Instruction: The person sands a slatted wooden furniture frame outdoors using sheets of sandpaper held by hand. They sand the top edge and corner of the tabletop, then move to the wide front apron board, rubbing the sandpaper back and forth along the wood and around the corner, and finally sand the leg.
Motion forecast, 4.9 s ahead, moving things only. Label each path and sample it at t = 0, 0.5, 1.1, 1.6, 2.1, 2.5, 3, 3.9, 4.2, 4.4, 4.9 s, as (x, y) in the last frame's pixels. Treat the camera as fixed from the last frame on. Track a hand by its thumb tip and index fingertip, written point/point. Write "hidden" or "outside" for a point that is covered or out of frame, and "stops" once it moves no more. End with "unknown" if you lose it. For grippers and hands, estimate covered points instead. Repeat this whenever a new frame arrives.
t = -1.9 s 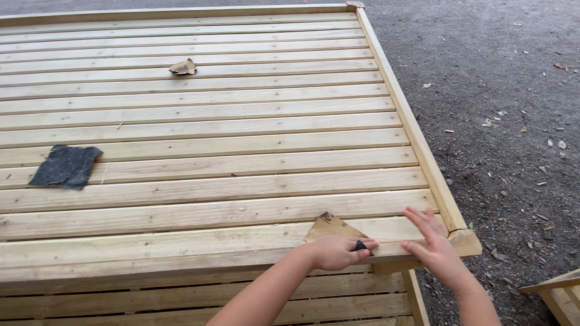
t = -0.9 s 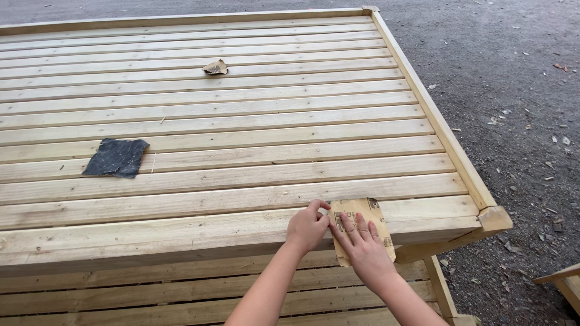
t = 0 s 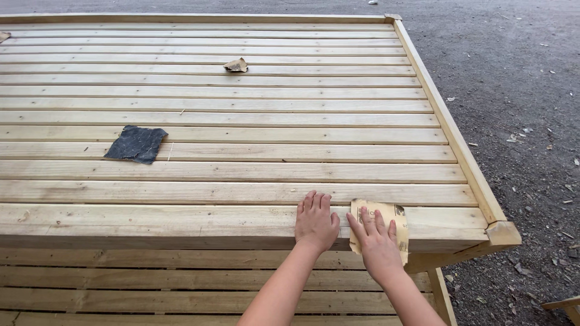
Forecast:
tan-backed sandpaper sheet: (379, 229) (402, 236) (425, 235) (464, 240) (469, 238) (362, 234) (402, 216) (386, 224) (372, 231) (455, 234) (405, 234)
left hand: (336, 214)/(327, 195) (351, 227)/(347, 206) (350, 228)/(355, 215) (337, 221)/(340, 195) (336, 208)/(325, 187) (335, 209)/(324, 188) (361, 218)/(343, 178) (341, 198)/(341, 181) (325, 205)/(323, 193) (328, 206)/(324, 194) (326, 207)/(319, 193)
right hand: (371, 241)/(353, 215) (394, 244)/(379, 211) (413, 244)/(409, 213) (433, 247)/(441, 214) (434, 248)/(447, 213) (364, 251)/(359, 217) (407, 230)/(403, 206) (396, 233)/(373, 200) (376, 247)/(348, 219) (443, 248)/(440, 215) (399, 244)/(383, 217)

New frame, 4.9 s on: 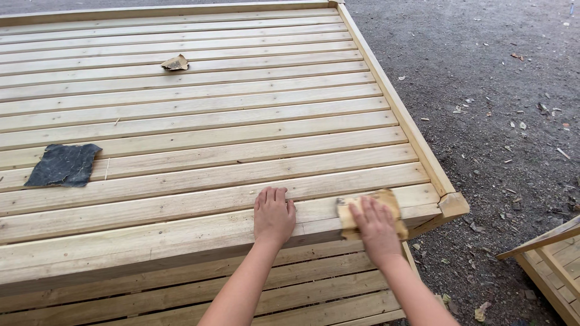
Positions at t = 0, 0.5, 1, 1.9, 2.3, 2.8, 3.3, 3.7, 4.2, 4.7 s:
tan-backed sandpaper sheet: (371, 216) (316, 226) (352, 219) (352, 210) (333, 223) (329, 217) (345, 225) (401, 215) (437, 216) (378, 223)
right hand: (367, 226)/(349, 202) (312, 236)/(302, 208) (354, 229)/(340, 200) (348, 226)/(331, 193) (321, 232)/(309, 205) (321, 238)/(305, 214) (346, 237)/(322, 210) (367, 218)/(363, 192) (402, 219)/(395, 188) (363, 227)/(348, 194)

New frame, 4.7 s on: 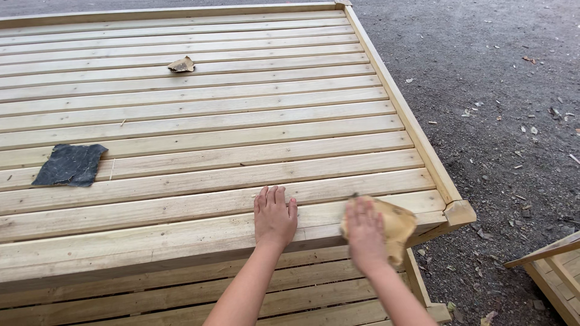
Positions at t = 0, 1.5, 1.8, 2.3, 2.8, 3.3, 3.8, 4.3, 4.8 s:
tan-backed sandpaper sheet: (382, 228) (440, 220) (324, 233) (464, 230) (453, 225) (455, 226) (400, 224) (402, 225) (379, 242)
left hand: (293, 199)/(281, 188) (295, 201)/(281, 187) (294, 201)/(280, 188) (321, 208)/(309, 187) (364, 209)/(348, 188) (354, 202)/(336, 184) (350, 197)/(332, 182) (352, 197)/(340, 184) (361, 202)/(351, 190)
right hand: (367, 231)/(351, 198) (406, 226)/(405, 192) (316, 240)/(307, 209) (436, 227)/(443, 198) (435, 224)/(440, 197) (433, 230)/(438, 202) (388, 227)/(391, 198) (375, 231)/(384, 202) (368, 239)/(385, 211)

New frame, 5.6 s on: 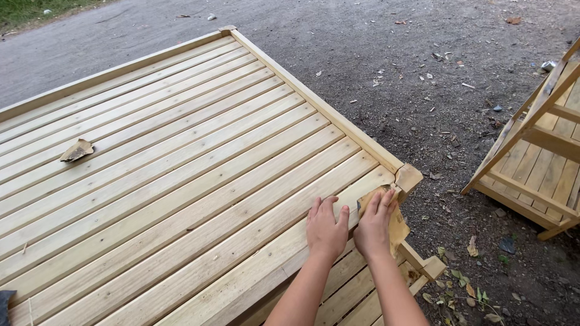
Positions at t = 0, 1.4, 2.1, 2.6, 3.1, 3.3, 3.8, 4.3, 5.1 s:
tan-backed sandpaper sheet: (383, 216) (380, 214) (365, 230) (381, 228) (376, 230) (382, 231) (369, 228) (376, 219) (394, 208)
left hand: (347, 208)/(335, 200) (353, 212)/(348, 207) (355, 202)/(353, 203) (353, 204)/(351, 203) (351, 203)/(350, 201) (352, 203)/(350, 201) (353, 202)/(351, 202) (350, 202)/(349, 200) (351, 199)/(346, 199)
right hand: (358, 221)/(379, 194) (371, 223)/(394, 204) (352, 213)/(386, 200) (361, 209)/(388, 200) (355, 212)/(382, 197) (358, 213)/(384, 196) (359, 214)/(383, 197) (363, 212)/(385, 197) (391, 197)/(411, 187)

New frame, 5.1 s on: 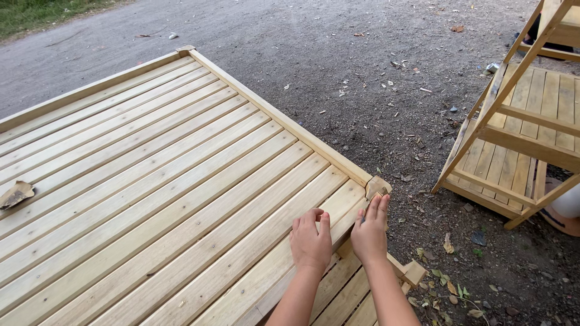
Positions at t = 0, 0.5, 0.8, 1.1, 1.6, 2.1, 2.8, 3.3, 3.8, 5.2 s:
tan-backed sandpaper sheet: (370, 217) (388, 213) (382, 202) (371, 213) (386, 199) (387, 224) (381, 200) (384, 192) (380, 205) (381, 194)
left hand: (326, 215)/(322, 214) (330, 216)/(320, 213) (337, 209)/(323, 201) (342, 207)/(321, 190) (345, 209)/(324, 188) (346, 207)/(326, 186) (348, 208)/(329, 186) (343, 208)/(324, 185) (322, 211)/(304, 196) (321, 209)/(295, 203)
right hand: (366, 208)/(384, 194) (378, 201)/(396, 193) (374, 197)/(394, 189) (369, 200)/(392, 190) (376, 196)/(398, 190) (368, 201)/(391, 187) (372, 198)/(388, 185) (377, 191)/(371, 192) (372, 199)/(364, 189) (344, 203)/(345, 180)

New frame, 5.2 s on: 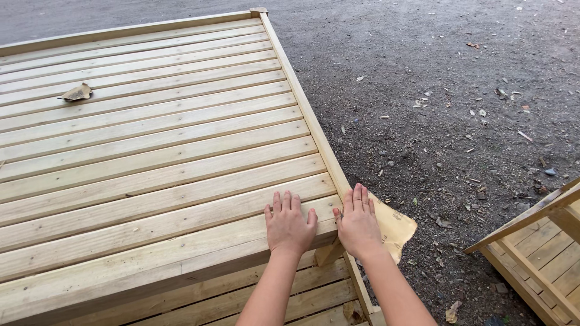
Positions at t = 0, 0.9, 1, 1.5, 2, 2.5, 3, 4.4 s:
tan-backed sandpaper sheet: (382, 225) (376, 213) (382, 227) (374, 228) (385, 232) (384, 233) (382, 231) (385, 235)
right hand: (339, 216)/(354, 195) (330, 198)/(348, 176) (330, 211)/(345, 185) (327, 211)/(327, 186) (336, 220)/(346, 190) (339, 223)/(351, 195) (340, 217)/(351, 191) (331, 222)/(345, 193)

